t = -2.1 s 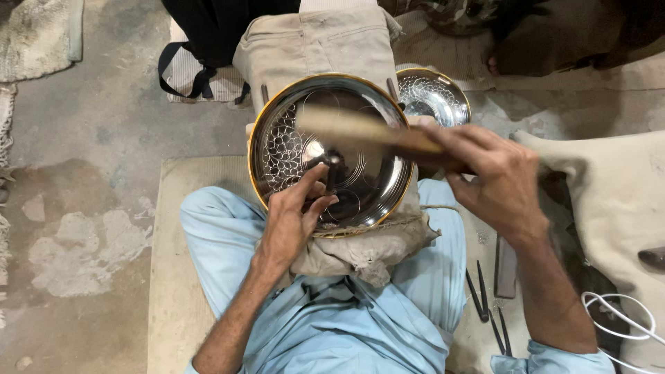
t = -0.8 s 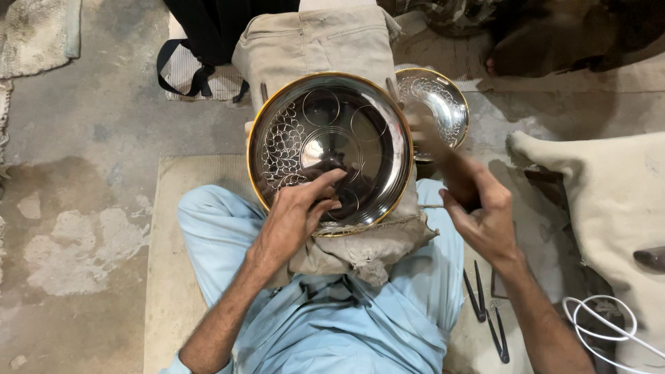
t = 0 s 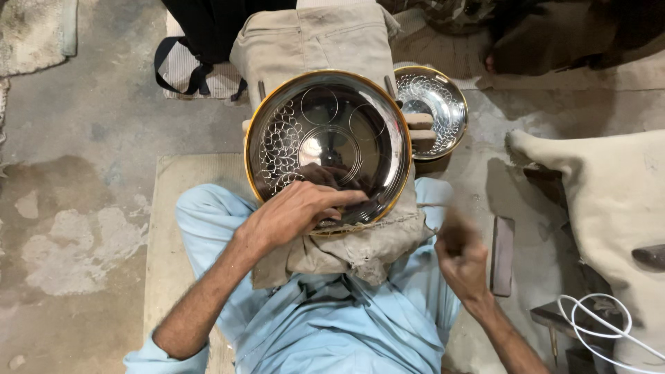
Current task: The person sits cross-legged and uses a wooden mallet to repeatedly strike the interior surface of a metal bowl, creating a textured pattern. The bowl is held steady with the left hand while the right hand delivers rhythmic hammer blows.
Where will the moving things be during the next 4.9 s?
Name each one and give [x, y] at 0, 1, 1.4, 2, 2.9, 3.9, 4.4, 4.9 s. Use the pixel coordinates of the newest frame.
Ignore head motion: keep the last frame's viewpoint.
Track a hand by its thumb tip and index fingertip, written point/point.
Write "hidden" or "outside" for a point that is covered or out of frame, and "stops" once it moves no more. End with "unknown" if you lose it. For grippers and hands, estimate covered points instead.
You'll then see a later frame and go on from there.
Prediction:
wooden mallet: [457, 231] [422, 125] [412, 159] [396, 130] [420, 139] [428, 132] [469, 190] [444, 213]
small dark metal punch: [351, 206] [327, 176] [320, 185] [314, 178] [309, 179] [334, 181] [355, 193] [352, 201]
left hand: [332, 218]/[366, 191] [325, 204]/[320, 167] [321, 204]/[318, 168] [320, 205]/[307, 170] [322, 202]/[304, 170] [332, 206]/[333, 169] [337, 217]/[356, 182] [338, 222]/[360, 190]
right hand: [440, 236]/[446, 223] [449, 176]/[448, 126] [440, 173]/[408, 136] [435, 145]/[414, 112] [444, 150]/[419, 114] [445, 181]/[445, 132] [451, 222]/[472, 189] [455, 233]/[467, 202]

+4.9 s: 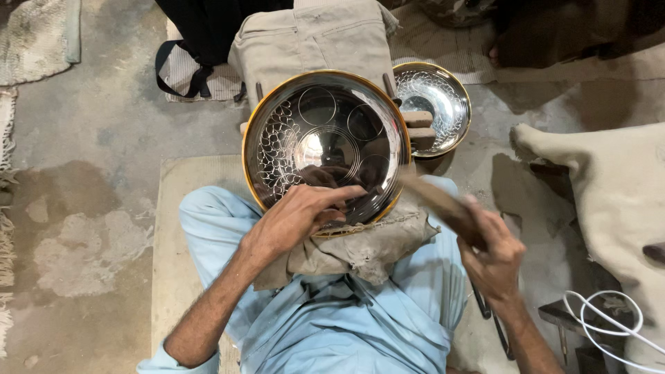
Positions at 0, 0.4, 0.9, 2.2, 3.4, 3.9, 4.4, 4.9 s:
wooden mallet: [449, 211] [441, 230] [442, 200] [425, 114] [421, 164] [411, 178] [427, 212] [439, 167]
small dark metal punch: [355, 199] [355, 212] [354, 190] [321, 174] [319, 180] [336, 187] [349, 203] [328, 175]
left hand: [341, 220]/[363, 187] [336, 221]/[366, 198] [335, 212]/[356, 179] [322, 203]/[315, 166] [328, 205]/[321, 169] [332, 209]/[339, 175] [332, 219]/[363, 189] [331, 204]/[320, 166]
right hand: [461, 230]/[472, 200] [453, 249]/[459, 221] [450, 234]/[462, 195] [441, 169]/[444, 119] [453, 185]/[424, 144] [451, 206]/[432, 165] [448, 242]/[448, 207] [447, 208]/[461, 165]

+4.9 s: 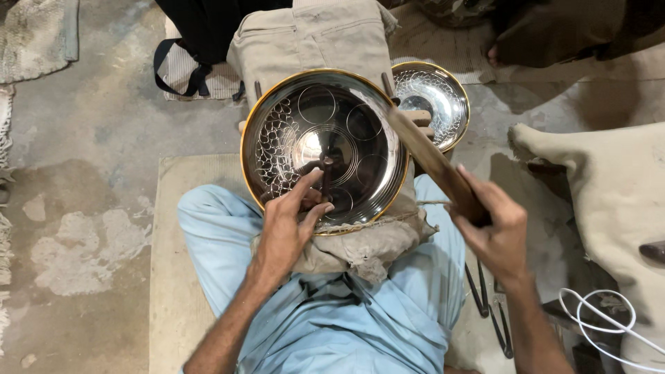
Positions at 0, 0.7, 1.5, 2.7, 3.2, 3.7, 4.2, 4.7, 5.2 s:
wooden mallet: [439, 168] [423, 150] [426, 138] [430, 147] [427, 128] [439, 149] [461, 119] [467, 209] [461, 212]
small dark metal punch: [327, 178] [317, 185] [313, 188] [319, 190] [313, 189] [317, 181] [319, 168] [353, 195] [349, 198]
left hand: [331, 207]/[320, 168] [326, 206]/[312, 175] [325, 203]/[309, 178] [328, 210]/[311, 177] [332, 209]/[308, 183] [326, 200]/[313, 171] [317, 192]/[316, 154] [334, 204]/[363, 182] [322, 201]/[361, 186]
right hand: [447, 210]/[461, 166] [436, 160]/[401, 132] [426, 145]/[398, 123] [437, 152]/[404, 126] [428, 127]/[405, 104] [447, 155]/[424, 131] [444, 189]/[479, 140] [452, 208]/[459, 191] [447, 208]/[457, 194]

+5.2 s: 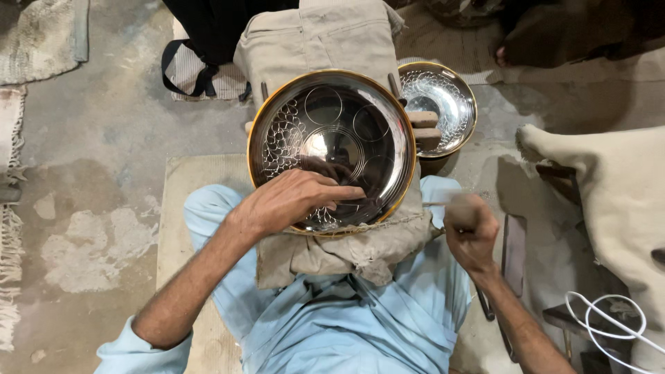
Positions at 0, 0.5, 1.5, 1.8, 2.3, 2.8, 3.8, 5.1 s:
wooden mallet: [464, 215] [431, 197] [446, 166] [415, 135] [396, 144] [402, 146] [474, 187] [425, 137]
small dark metal punch: [351, 199] [351, 182] [342, 179] [321, 172] [304, 176] [304, 175] [355, 190] [353, 167]
left hand: [324, 202]/[364, 188] [328, 202]/[352, 170] [328, 199]/[338, 167] [316, 193]/[313, 159] [313, 193]/[297, 163] [317, 191]/[299, 165] [316, 209]/[357, 178] [332, 187]/[351, 155]
right hand: [450, 211]/[460, 196] [446, 219]/[451, 195] [449, 195]/[460, 168] [439, 178]/[446, 135] [417, 153]/[376, 124] [423, 154]/[381, 121] [446, 204]/[456, 191] [449, 177]/[451, 132]

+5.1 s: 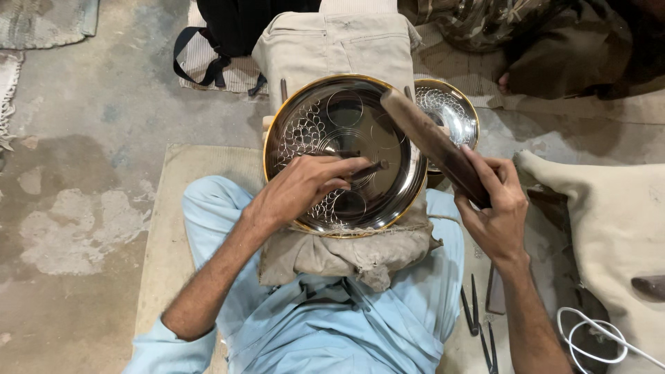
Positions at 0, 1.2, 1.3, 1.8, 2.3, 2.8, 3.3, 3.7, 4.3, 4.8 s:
wooden mallet: [441, 150] [421, 108] [419, 77] [376, 90] [440, 125] [416, 106] [433, 104] [482, 123] [483, 183] [463, 173]
small dark metal punch: [369, 170] [334, 150] [328, 149] [311, 164] [318, 160] [324, 154] [335, 149] [289, 154] [353, 174] [378, 193]
left hand: [346, 188]/[369, 159] [331, 173]/[326, 138] [331, 172]/[320, 137] [325, 177]/[301, 150] [332, 177]/[313, 147] [331, 175]/[317, 140] [335, 173]/[327, 137] [303, 171]/[280, 145] [353, 200]/[355, 163] [358, 209]/[382, 184]
right hand: [458, 190]/[468, 148] [457, 129]/[441, 80] [446, 128]/[443, 75] [422, 118]/[415, 70] [446, 131]/[429, 101] [443, 123]/[435, 78] [464, 142]/[469, 88] [465, 182]/[484, 152] [453, 224]/[460, 215] [437, 220]/[454, 205]

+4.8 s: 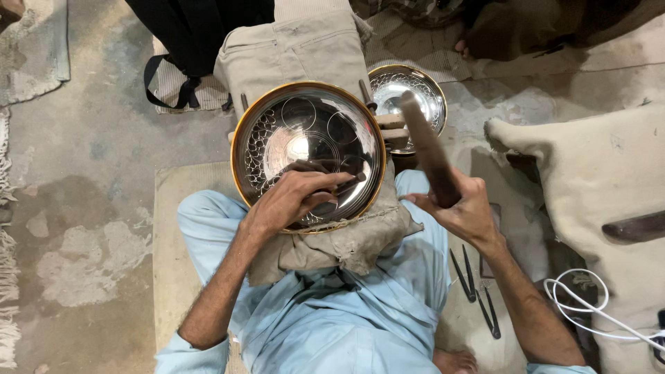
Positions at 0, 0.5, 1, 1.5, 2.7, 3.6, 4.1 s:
wooden mallet: [430, 151] [414, 163] [386, 119] [349, 128] [402, 117] [466, 194] [443, 178]
small dark metal punch: [348, 184] [349, 184] [329, 176] [311, 176] [218, 167] [308, 161] [346, 173]
gold-rimmed metal bowl with partial pattern: [309, 157] [309, 155] [312, 156] [311, 155] [315, 154] [325, 154] [323, 152]
left hand: [332, 203]/[350, 175] [335, 200]/[352, 172] [326, 194]/[324, 163] [322, 192]/[303, 165] [252, 168]/[226, 163] [315, 184]/[301, 143] [338, 189]/[352, 159]
right hand: [412, 201]/[428, 183] [421, 194]/[430, 173] [406, 165]/[407, 143] [392, 144]/[386, 124] [398, 167]/[405, 147] [424, 210]/[432, 212] [421, 225]/[429, 213]

